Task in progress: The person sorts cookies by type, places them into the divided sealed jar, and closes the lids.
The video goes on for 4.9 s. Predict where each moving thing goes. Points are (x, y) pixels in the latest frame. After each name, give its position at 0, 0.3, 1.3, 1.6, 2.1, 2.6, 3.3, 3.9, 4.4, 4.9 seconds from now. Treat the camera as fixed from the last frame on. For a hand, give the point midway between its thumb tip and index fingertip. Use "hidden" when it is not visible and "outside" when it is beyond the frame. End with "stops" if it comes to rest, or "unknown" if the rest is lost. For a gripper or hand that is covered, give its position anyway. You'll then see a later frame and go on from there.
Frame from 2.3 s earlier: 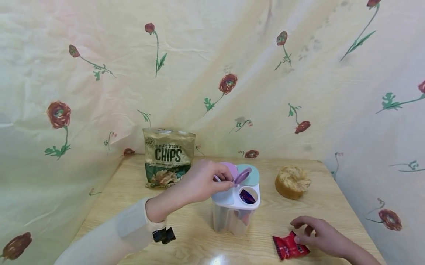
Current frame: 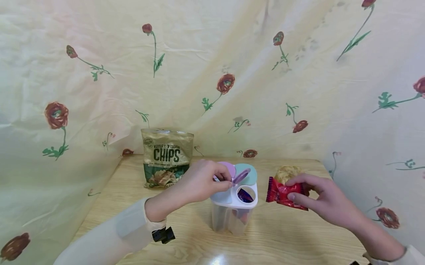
red cookie packet: (287, 194) (277, 188) (251, 192) (249, 193) (249, 194) (249, 195) (247, 193) (250, 191) (245, 190) (244, 190)
right hand: (295, 193) (286, 187) (252, 192) (251, 193) (250, 196) (252, 193) (250, 191) (255, 196) (252, 199) (253, 208)

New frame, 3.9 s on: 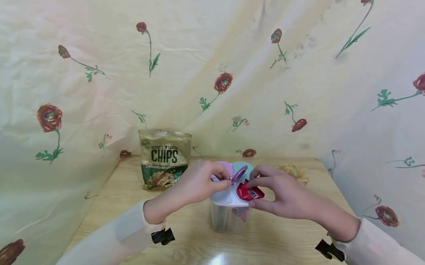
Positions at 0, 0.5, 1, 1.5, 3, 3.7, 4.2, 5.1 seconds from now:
left hand: (237, 184) (236, 183) (236, 183) (237, 184) (221, 173) stops
right hand: (254, 198) (252, 201) (253, 209) (261, 183) (261, 190) (257, 193) (255, 194) (256, 179)

